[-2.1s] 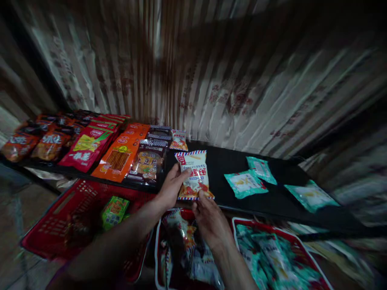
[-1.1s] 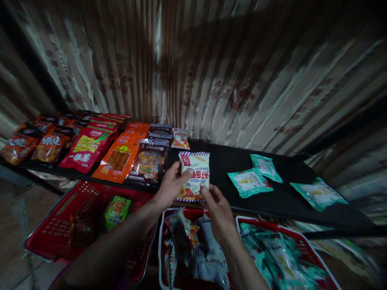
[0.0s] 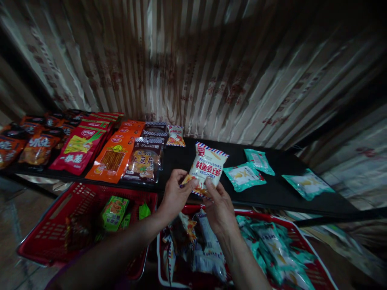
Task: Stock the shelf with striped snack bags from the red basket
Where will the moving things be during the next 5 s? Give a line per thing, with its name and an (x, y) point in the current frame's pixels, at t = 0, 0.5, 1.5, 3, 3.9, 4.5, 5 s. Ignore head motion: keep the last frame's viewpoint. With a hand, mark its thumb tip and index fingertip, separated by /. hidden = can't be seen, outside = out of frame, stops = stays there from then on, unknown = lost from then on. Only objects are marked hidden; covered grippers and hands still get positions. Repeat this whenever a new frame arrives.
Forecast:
white snack bag with striped edges: (207, 170) (206, 171) (197, 172) (182, 181) (205, 170) (200, 171) (199, 173)
left hand: (196, 180)/(189, 177) (193, 185)/(191, 190) (192, 173)/(192, 173) (174, 156)/(171, 161) (202, 180)/(201, 182) (198, 177)/(198, 179) (196, 174)/(196, 175)
right hand: (208, 178)/(206, 175) (210, 178)/(207, 179) (201, 181)/(201, 175) (188, 192)/(188, 183) (209, 183)/(211, 177) (198, 189)/(202, 188) (198, 188)/(203, 188)

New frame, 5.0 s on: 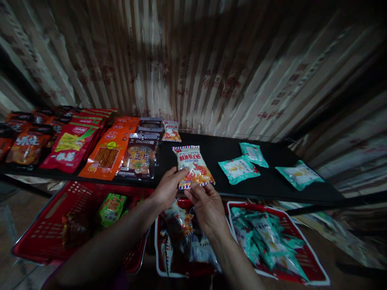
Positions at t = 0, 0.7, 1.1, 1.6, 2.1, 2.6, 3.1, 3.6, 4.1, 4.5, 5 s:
white snack bag with striped edges: (193, 167) (190, 162) (192, 162) (194, 161) (195, 160) (190, 162) (185, 163) (198, 181) (204, 190) (203, 192) (198, 185)
left hand: (190, 168)/(190, 170) (190, 170)/(189, 166) (190, 170)/(189, 164) (190, 168)/(188, 168) (185, 170)/(176, 149) (185, 163)/(188, 157) (191, 169)/(185, 159) (201, 189)/(199, 172) (205, 199)/(206, 181) (205, 197)/(207, 188) (199, 183)/(201, 179)
right hand: (192, 182)/(197, 182) (207, 176)/(210, 180) (205, 177)/(209, 179) (205, 178)/(208, 178) (208, 177)/(209, 171) (198, 189)/(192, 173) (179, 196)/(176, 184) (225, 167)/(218, 167) (216, 172)/(217, 172) (215, 173)/(216, 173) (222, 167)/(211, 166)

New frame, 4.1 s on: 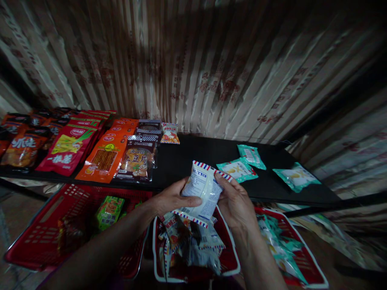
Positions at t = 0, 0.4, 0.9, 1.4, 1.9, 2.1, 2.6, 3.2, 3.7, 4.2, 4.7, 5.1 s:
white snack bag with striped edges: (202, 193) (202, 195) (196, 188) (197, 190) (200, 194) (197, 189) (184, 170) (184, 170) (183, 169) (183, 169) (191, 165) (192, 165)
left hand: (203, 203)/(205, 184) (203, 200)/(205, 191) (197, 186)/(199, 182) (198, 191)/(200, 186) (200, 189)/(202, 192) (196, 183)/(198, 186) (180, 164)/(184, 167) (179, 163)/(184, 166) (179, 163)/(183, 164) (180, 164)/(184, 163) (191, 183)/(187, 160) (193, 185)/(189, 162)
right hand: (214, 175)/(216, 175) (213, 176)/(214, 176) (220, 170)/(209, 168) (213, 174)/(210, 175) (213, 174)/(213, 175) (217, 173)/(211, 172) (200, 183)/(199, 175) (194, 186)/(196, 175) (192, 186)/(195, 172) (197, 188)/(195, 171) (200, 181)/(204, 173) (203, 184)/(207, 168)

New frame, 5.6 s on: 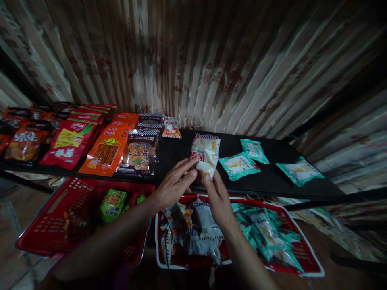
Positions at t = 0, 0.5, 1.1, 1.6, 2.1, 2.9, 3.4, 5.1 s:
white snack bag with striped edges: (205, 157) (201, 161) (190, 164) (187, 165) (185, 162) (174, 130) (172, 132) (171, 133)
left hand: (195, 172)/(198, 158) (188, 170)/(188, 159) (191, 167)/(190, 167) (186, 166)/(185, 165) (180, 166)/(174, 154) (176, 144)/(173, 134) (174, 149)/(170, 137) (174, 152)/(174, 140)
right hand: (204, 176)/(205, 161) (205, 170)/(203, 167) (198, 172)/(195, 170) (194, 174)/(191, 172) (188, 170)/(187, 167) (179, 135)/(180, 133) (176, 136)/(177, 134) unknown

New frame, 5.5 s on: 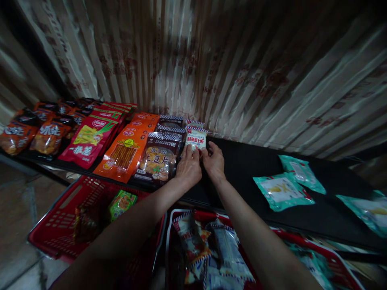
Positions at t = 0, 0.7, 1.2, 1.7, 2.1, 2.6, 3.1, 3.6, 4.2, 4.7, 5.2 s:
white snack bag with striped edges: (190, 238) (189, 238) (196, 258) (221, 223) (222, 226) (218, 216) (214, 201) (222, 203) (234, 200) (234, 199) (227, 200)
left hand: (196, 165)/(197, 151) (186, 233)/(191, 227) (179, 206)/(187, 203) (221, 213)/(218, 208) (226, 209)/(224, 210) (217, 187)/(213, 196) (205, 173)/(205, 178) (215, 178)/(214, 183) (239, 203)/(231, 189) (239, 202)/(231, 188) (229, 189)/(223, 185)
right hand: (204, 149)/(208, 142) (194, 238)/(193, 233) (207, 250)/(209, 254) (249, 232)/(244, 221) (243, 212)/(239, 207) (254, 201)/(243, 190) (234, 216)/(224, 194) (235, 211)/(227, 204) (247, 205)/(237, 197) (250, 206)/(237, 192) (250, 207)/(240, 197)

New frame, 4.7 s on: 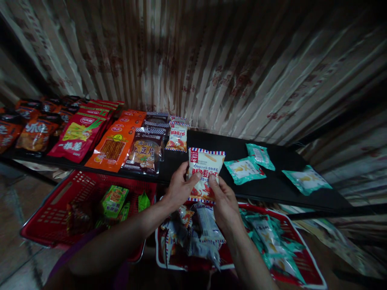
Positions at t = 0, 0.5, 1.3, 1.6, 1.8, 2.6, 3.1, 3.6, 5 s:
white snack bag with striped edges: (204, 175) (199, 176) (201, 166) (199, 166) (199, 165) (207, 163) (204, 163) (206, 164) (201, 166)
left hand: (203, 173)/(200, 166) (197, 165)/(195, 164) (198, 168)/(195, 161) (197, 170)/(193, 162) (196, 168)/(191, 161) (202, 179)/(197, 163) (199, 178)/(196, 162) (198, 177)/(196, 161) (196, 169)/(195, 167)
right hand: (211, 175)/(206, 169) (211, 176)/(208, 173) (202, 179)/(205, 174) (201, 181)/(204, 179) (200, 183)/(205, 182) (204, 182)/(209, 177) (217, 175)/(216, 175) (216, 175)/(213, 173) (208, 176)/(206, 170)

